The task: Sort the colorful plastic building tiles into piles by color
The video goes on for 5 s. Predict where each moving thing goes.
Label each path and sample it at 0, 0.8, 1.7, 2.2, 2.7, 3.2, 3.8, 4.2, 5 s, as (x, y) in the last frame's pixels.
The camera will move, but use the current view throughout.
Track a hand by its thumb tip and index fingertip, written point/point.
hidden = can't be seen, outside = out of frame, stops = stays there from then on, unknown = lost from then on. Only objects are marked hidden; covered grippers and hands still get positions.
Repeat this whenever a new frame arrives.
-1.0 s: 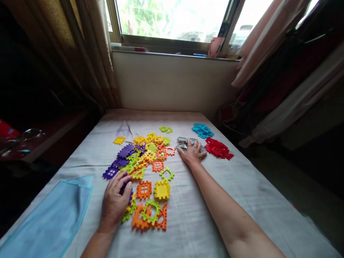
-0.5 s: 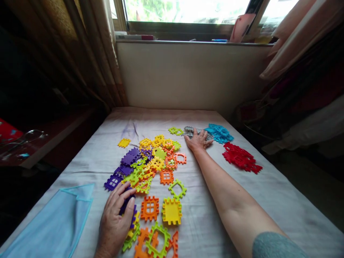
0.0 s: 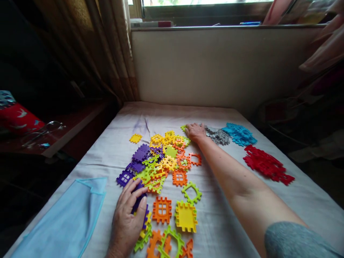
heap of mixed-color tiles: (160, 165) (159, 174) (169, 197) (174, 205) (173, 195) (175, 189) (172, 194) stops
green arch frame tile: (191, 193) (191, 193) (191, 193) (191, 193) (191, 193) (191, 193) (191, 193) (191, 193) (258, 205)
green open frame tile: (171, 244) (171, 244) (171, 244) outside (183, 250) (183, 250) (183, 250) (199, 249) (230, 214)
solid green square tile: hidden (121, 184) (123, 193) (132, 200) stops
solid yellow square tile: (186, 216) (186, 216) (186, 216) (197, 241) outside outside hidden hidden hidden
left hand: (142, 198)/(146, 190) (134, 191)/(131, 177) (137, 191)/(129, 175) (156, 213)/(151, 186) (164, 248)/(160, 207) (161, 219)/(157, 197) (161, 219)/(158, 197) (173, 240)/(173, 215) (176, 245)/(182, 238)
right hand: (185, 129)/(184, 127) (172, 141)/(172, 145) (155, 180)/(151, 173) outside (202, 208)/(195, 205) (189, 232)/(190, 211) (196, 223)/(189, 213) (199, 228)/(199, 226) (216, 207)/(220, 198)

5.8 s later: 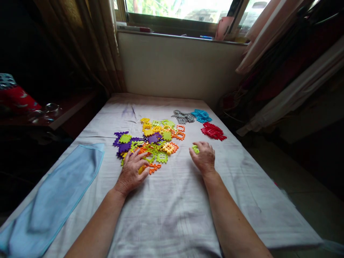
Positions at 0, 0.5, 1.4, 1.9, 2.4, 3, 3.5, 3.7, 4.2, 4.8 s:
green window tile: (162, 157) (160, 157) (200, 149) (200, 149) (200, 149) hidden hidden hidden hidden hidden
green open frame tile: hidden hidden (151, 160) (151, 159) (160, 153) (200, 152) (200, 152) (200, 152) hidden hidden
green open frame tile: hidden hidden hidden hidden hidden hidden (124, 165) (126, 165) (126, 165) (130, 157)
left hand: (147, 168)/(149, 167) (145, 164)/(146, 155) (147, 166)/(149, 162) (147, 165)/(145, 151) (147, 164)/(145, 150) (127, 158)/(125, 151) (128, 167)/(124, 159) (131, 165)/(128, 155) (127, 168)/(125, 160) (124, 156)/(125, 161)
right hand: (191, 148)/(191, 144) (163, 162)/(163, 159) (209, 146)/(208, 149) (155, 161)/(158, 158) (166, 150)/(167, 153) (208, 148)/(208, 148) (207, 148)/(204, 146) (204, 148)/(201, 147) (195, 149)/(192, 149) (181, 153)/(177, 152)

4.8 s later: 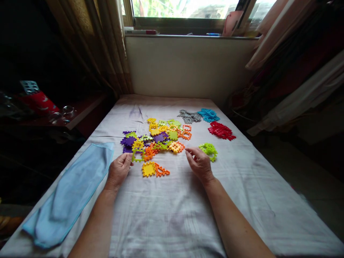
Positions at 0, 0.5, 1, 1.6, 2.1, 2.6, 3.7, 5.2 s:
green open frame tile: (138, 156) (178, 154) (208, 150) (205, 151) hidden hidden hidden hidden
green cutout tile: hidden hidden (164, 146) (164, 147) (198, 148) (211, 151) (211, 151) hidden
green cutout tile: hidden hidden hidden hidden hidden (167, 142) (186, 154) (210, 152)
solid green square tile: (173, 135) (173, 135) (173, 135) (173, 135) (173, 135) (173, 135) (173, 135) (197, 147)
left hand: (133, 154)/(133, 159) (167, 167)/(166, 156) (154, 161)/(155, 150) (159, 151)/(159, 145) (175, 156)/(176, 151) (165, 147)/(166, 145) (187, 151)/(183, 152) (198, 154)/(194, 147)
right hand: (187, 152)/(184, 151) (182, 152)/(180, 152) (211, 148)/(211, 145) (208, 145)/(205, 144) (203, 146)/(201, 145) (219, 148)/(217, 147) (187, 154)/(185, 153) (221, 145)/(216, 143)

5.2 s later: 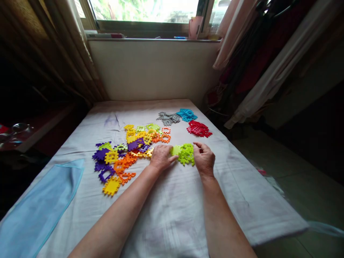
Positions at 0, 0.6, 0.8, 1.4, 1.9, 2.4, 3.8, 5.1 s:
green window tile: (121, 148) (121, 147) (121, 147) (172, 143) (182, 146) (181, 150) hidden hidden
solid green square tile: (105, 146) (105, 146) (105, 146) (105, 146) (105, 146) (108, 147) (196, 143) (174, 151)
left hand: (177, 157)/(173, 150) (124, 149)/(123, 143) (121, 149)/(121, 145) (174, 146)/(172, 139) (182, 148)/(182, 142) (107, 146)/(106, 143) (147, 155)/(148, 147) (126, 155)/(124, 149)
right hand: (195, 145)/(192, 144) (190, 147)/(188, 145) (194, 146)/(191, 144) (197, 145)/(194, 143) (197, 144)/(194, 143) (190, 147)/(188, 145) (200, 145)/(198, 143) (133, 146)/(133, 146)

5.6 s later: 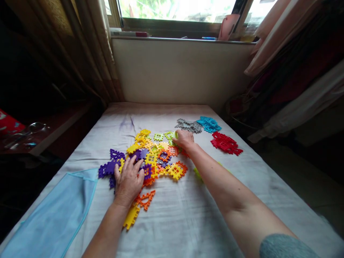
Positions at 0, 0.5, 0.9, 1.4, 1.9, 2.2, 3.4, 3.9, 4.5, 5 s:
solid green square tile: (177, 135) (209, 154) (211, 158) (211, 158) (211, 158) hidden hidden hidden hidden hidden
green open frame tile: hidden (175, 142) (175, 142) (173, 141) (210, 143) (227, 159) hidden hidden hidden hidden
green cutout tile: hidden hidden hidden hidden (182, 146) (182, 146) (178, 144) (181, 142) (215, 158) (214, 159)
right hand: (173, 139)/(176, 136) (212, 158)/(208, 154) (189, 143)/(189, 143) (172, 144)/(175, 140) (210, 141)/(211, 142) (226, 159)/(227, 159) (177, 152)/(181, 146) (184, 142)/(184, 138) (217, 155)/(218, 156) (163, 148)/(165, 148)

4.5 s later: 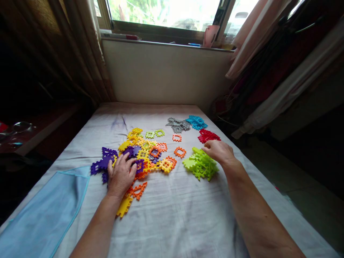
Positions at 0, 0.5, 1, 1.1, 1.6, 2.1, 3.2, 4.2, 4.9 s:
green cutout tile: (146, 145) (147, 145) (152, 142) (152, 139) (188, 144) (192, 155) hidden hidden hidden
green open frame tile: (159, 133) (159, 133) (159, 133) (159, 133) (159, 133) (159, 133) (202, 145) hidden hidden
green window tile: (150, 135) (150, 135) (150, 135) (150, 135) (150, 135) (150, 135) (150, 135) (149, 135) (204, 151)
right hand: (202, 149)/(203, 149) (154, 145)/(156, 145) (159, 140)/(158, 141) (158, 139)/(156, 137) (193, 143)/(191, 144) (187, 145)/(184, 146) (200, 148)/(203, 142) (150, 140)/(149, 135) (204, 154)/(203, 148)

